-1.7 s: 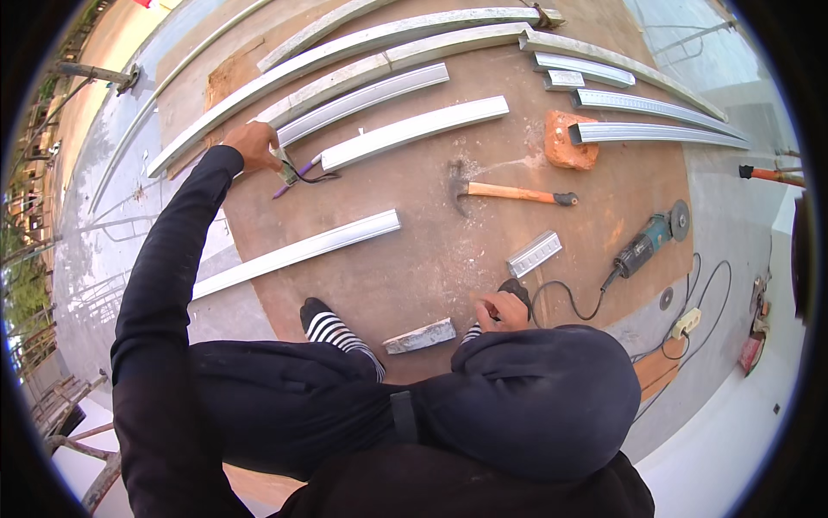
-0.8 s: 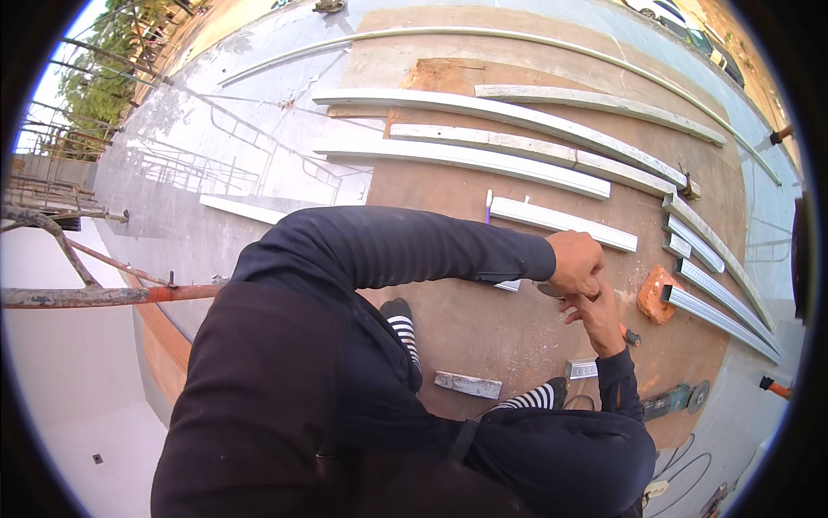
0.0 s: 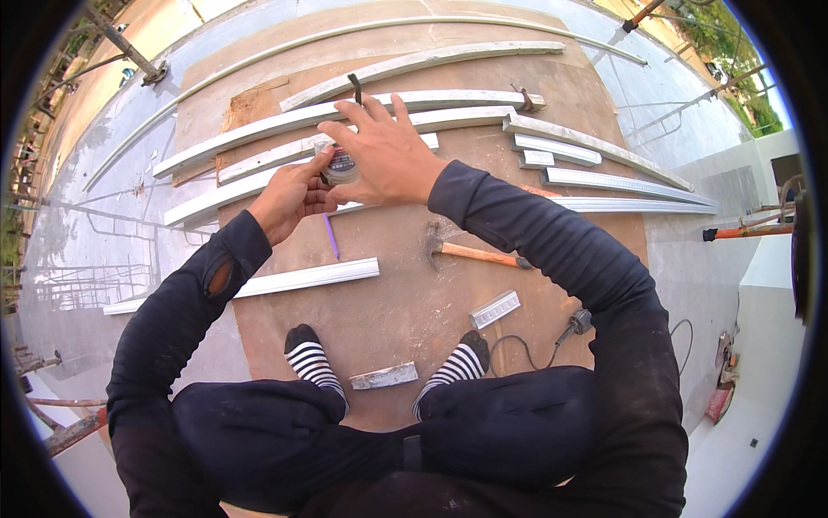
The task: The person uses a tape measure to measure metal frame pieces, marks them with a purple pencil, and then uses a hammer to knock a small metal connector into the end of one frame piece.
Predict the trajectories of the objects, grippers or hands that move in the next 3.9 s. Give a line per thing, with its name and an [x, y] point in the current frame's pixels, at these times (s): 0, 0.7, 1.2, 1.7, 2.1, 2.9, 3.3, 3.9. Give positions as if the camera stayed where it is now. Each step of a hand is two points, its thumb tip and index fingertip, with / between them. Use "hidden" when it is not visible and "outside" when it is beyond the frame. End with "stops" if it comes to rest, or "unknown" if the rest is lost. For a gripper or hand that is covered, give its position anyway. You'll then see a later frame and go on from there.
tape measure: [339, 163] [416, 222] [475, 182] [522, 169] [503, 174] [498, 173] [496, 171] [510, 169]
left hand: [328, 148]/[344, 168] [392, 229]/[396, 237] [321, 213]/[320, 217] [324, 196]/[320, 198] [326, 200]/[320, 199] [323, 204]/[321, 202] stops
right hand: [339, 187]/[336, 121] [412, 236]/[412, 213] [469, 197]/[473, 174] [517, 177]/[518, 162] [499, 183]/[498, 165] [497, 183]/[492, 165] [495, 182]/[490, 164] [509, 180]/[502, 163]

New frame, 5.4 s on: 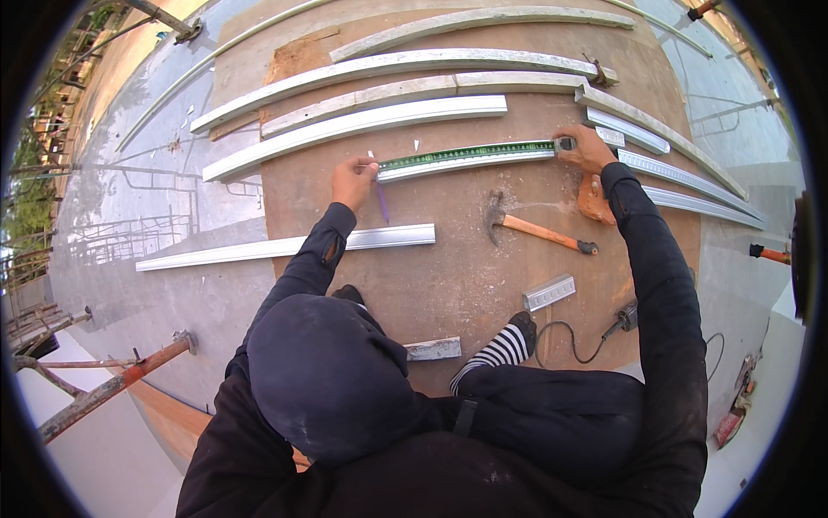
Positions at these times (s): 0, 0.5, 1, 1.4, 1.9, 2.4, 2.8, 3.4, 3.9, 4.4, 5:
right hand: [563, 156]/[557, 137] [564, 156]/[558, 137] [562, 151]/[557, 134] [560, 155]/[556, 139] [562, 154]/[559, 138] [565, 156]/[559, 138] [564, 157]/[559, 139] [545, 155]/[558, 143] [538, 149]/[562, 140] [537, 149]/[562, 139] [545, 145]/[565, 136]

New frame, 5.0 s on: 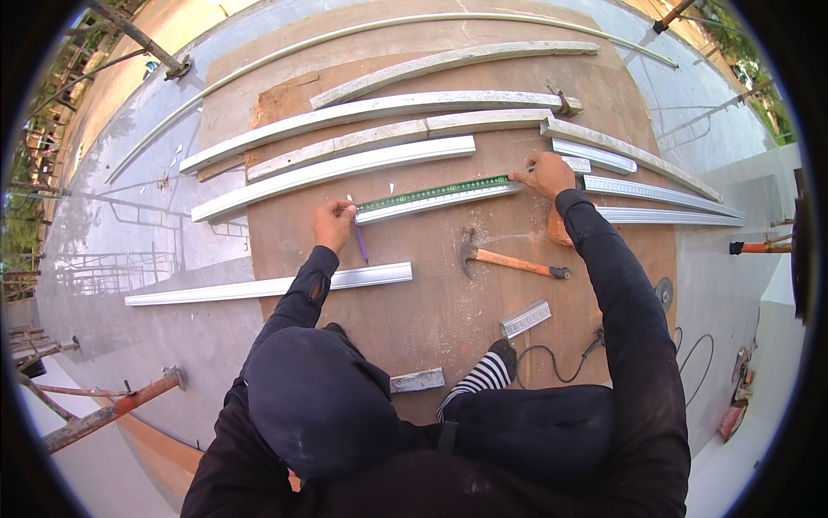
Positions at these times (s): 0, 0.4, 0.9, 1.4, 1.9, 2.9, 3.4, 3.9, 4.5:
tape measure: [532, 170] [505, 165] [414, 218] [508, 258] [539, 332] [500, 357] [503, 356] [531, 255] [405, 193]
short shiny metal frame piece: [439, 201] [439, 201] [439, 201] [439, 201] [439, 201] [439, 201] [439, 201] [439, 201] [422, 203]
small weathered metal offcut: [417, 381] [417, 381] [417, 381] [417, 381] [417, 381] [432, 363] [491, 178] [531, 149] [531, 149]
left hand: [351, 207]/[351, 206] [321, 215]/[321, 211] [377, 225]/[375, 224] [421, 136]/[413, 132] [507, 256]/[499, 248] [410, 373]/[419, 343] [468, 218]/[478, 176] [413, 274]/[419, 235] [348, 370]/[335, 351]
right hand: [512, 178]/[532, 167] [493, 176]/[514, 167] [424, 240]/[429, 216] [509, 274]/[515, 254] [531, 332]/[528, 333] [507, 355]/[498, 352] [518, 354]/[508, 350] [533, 251]/[526, 247] [393, 204]/[407, 199]

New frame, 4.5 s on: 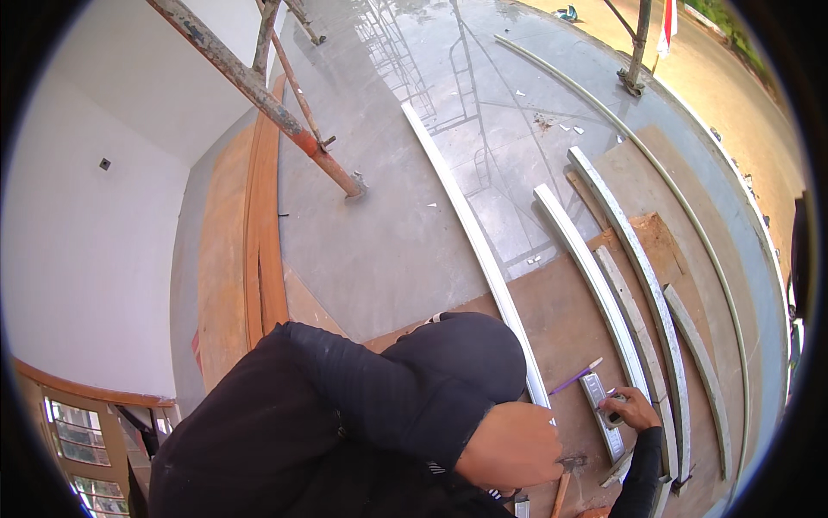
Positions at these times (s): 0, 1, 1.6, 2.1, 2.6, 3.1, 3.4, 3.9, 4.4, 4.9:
tape measure: [613, 408] [613, 449] [634, 474] [624, 471] [668, 499] [695, 477] [689, 476] [687, 474] [669, 479] [524, 478]
short shiny metal frame piece: [603, 417] [609, 427] [626, 454] [634, 451] stops
long shiny metal frame piece: [613, 311] [613, 311] [613, 311] [607, 316] [608, 343] [525, 443] [540, 412] [562, 375] [551, 386] [558, 392]
long shiny metal frame piece: [481, 253] [481, 253] [501, 248] [517, 254] stops
left hand: [521, 479]/[532, 464] [544, 339]/[564, 316] [507, 305]/[523, 293] [579, 283]/[599, 275] [576, 298]/[595, 293] [514, 428]/[535, 423] [528, 394]/[549, 388] [539, 342]/[558, 335] [527, 367]/[545, 353] [543, 383]/[557, 370]
right hand: [605, 404]/[607, 408] [609, 442]/[625, 431] [629, 472]/[639, 467] [615, 471]/[628, 469] [669, 490]/[675, 493] [707, 471]/[706, 470] [699, 468]/[699, 466] [694, 464]/[696, 463] [669, 470]/[674, 468] [511, 477]/[523, 473]

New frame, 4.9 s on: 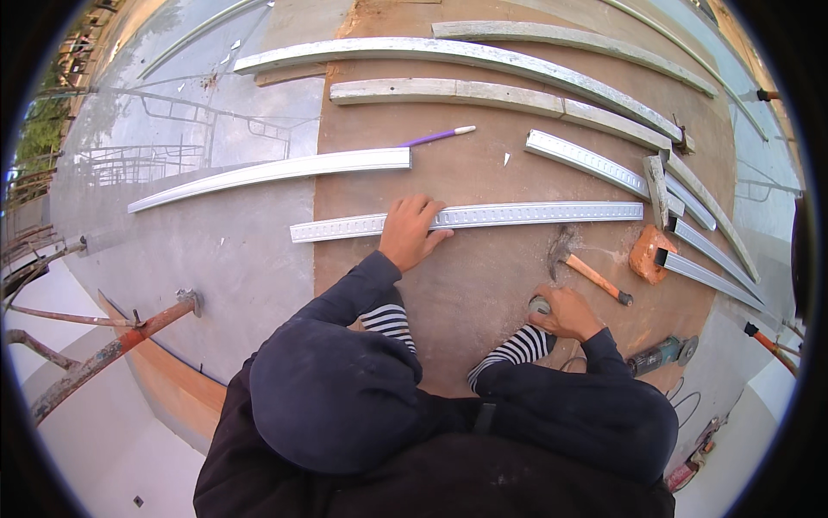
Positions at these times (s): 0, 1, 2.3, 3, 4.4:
tape measure: [541, 308] [519, 283] stops
long shiny metal frame piece: [472, 215] [486, 213] [557, 104] stops
long shiny metal frame piece: [263, 172] [235, 144] [381, 196] [387, 199] [427, 202]
claw hammer with orange handle: [590, 273] [590, 273] [596, 272] [591, 277] [664, 265]
left hand: [446, 231]/[441, 208] [305, 138]/[290, 104] [482, 214]/[485, 189] [438, 217]/[443, 197] [483, 219]/[486, 204]
right hand: [530, 319]/[537, 300] [522, 226]/[521, 200] [577, 278]/[588, 269] [578, 278]/[572, 287] [641, 259]/[639, 275]

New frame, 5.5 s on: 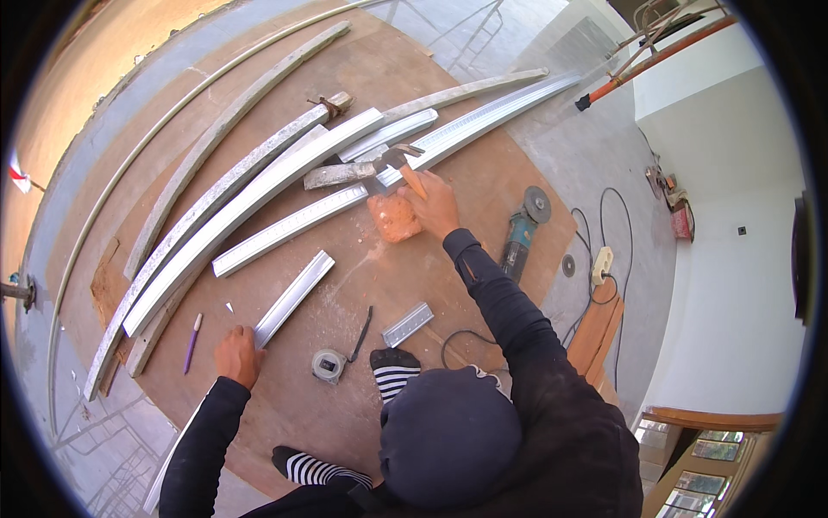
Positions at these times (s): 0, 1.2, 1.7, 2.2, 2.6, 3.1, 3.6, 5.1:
claw hammer with orange handle: [417, 185] [388, 280] [411, 288] [411, 307] [414, 300] [381, 302] [390, 292] [405, 303]
long bluish metal frame piece: [476, 126] [427, 162] stops
left hand: [261, 355]/[250, 342] [242, 377]/[233, 353] [264, 360]/[255, 339] [267, 356]/[255, 343] [268, 356]/[256, 343] [271, 356]/[260, 340] [274, 351]/[262, 337] [278, 350]/[266, 335]
right hand: [402, 190]/[417, 190] [375, 279]/[381, 287] [405, 325]/[406, 331] [393, 316]/[398, 316] [390, 306]/[398, 307] [387, 314]/[398, 315] [388, 311]/[396, 311] [392, 312]/[405, 317]

